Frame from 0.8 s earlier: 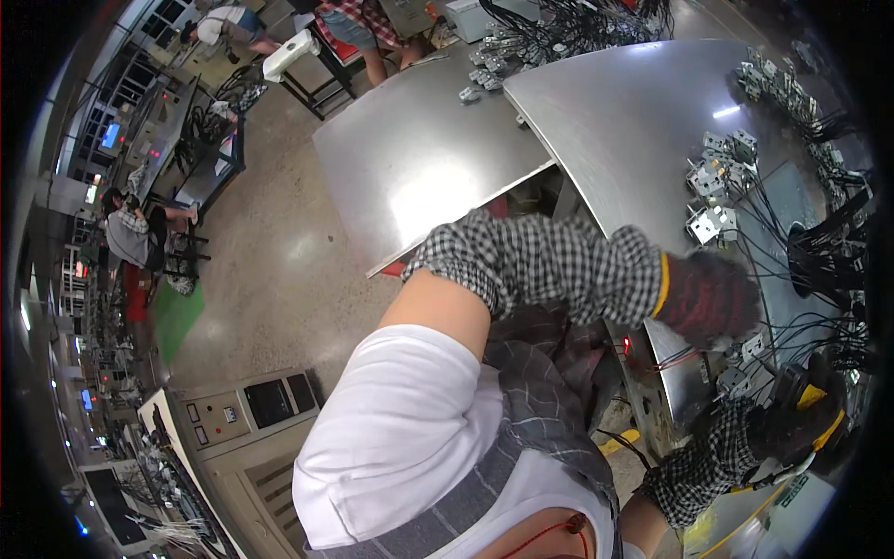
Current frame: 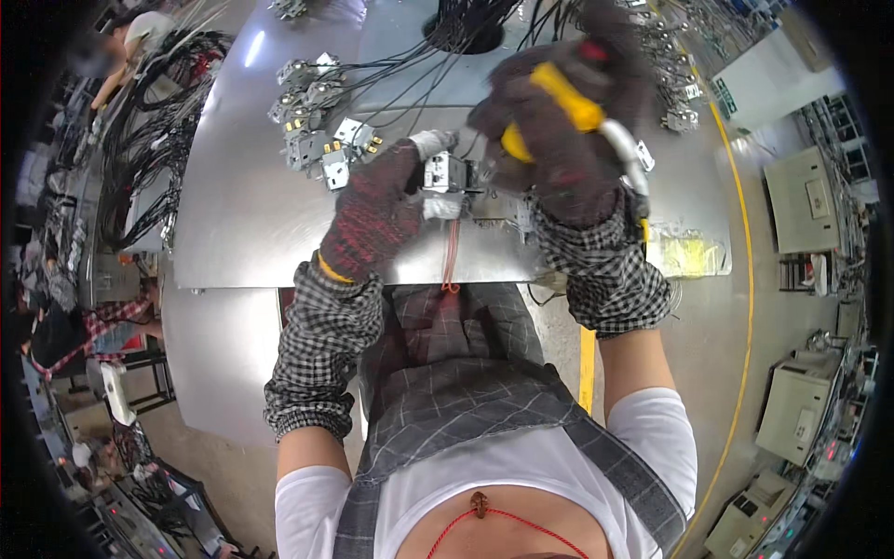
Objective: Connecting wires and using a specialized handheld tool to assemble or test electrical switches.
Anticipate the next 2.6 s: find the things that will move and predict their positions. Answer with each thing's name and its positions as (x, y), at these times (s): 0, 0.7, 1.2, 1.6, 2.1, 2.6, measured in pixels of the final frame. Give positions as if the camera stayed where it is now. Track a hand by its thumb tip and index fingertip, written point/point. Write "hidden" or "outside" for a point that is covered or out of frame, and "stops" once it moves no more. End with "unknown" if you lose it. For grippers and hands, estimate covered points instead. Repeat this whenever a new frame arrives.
yellow-taped electric screwdriver: (553, 109) (605, 89) (582, 94) (576, 89) (572, 85) (633, 88)
metal switch with black wire: (444, 172) (465, 162) (472, 161) (472, 161) (472, 161) (529, 183)
metal switch with black wire: (335, 169) (335, 169) (335, 169) (375, 201) (416, 204) (464, 160)
left hand: (464, 211)/(448, 142) (468, 187)/(467, 130) (474, 209)/(457, 127) (403, 222)/(385, 172) (437, 221)/(418, 160) (485, 200)/(473, 132)
right hand: (534, 95)/(567, 19) (627, 59)/(701, 32) (619, 77)/(676, 23) (614, 79)/(682, 21) (616, 89)/(693, 18) (662, 47)/(717, 10)

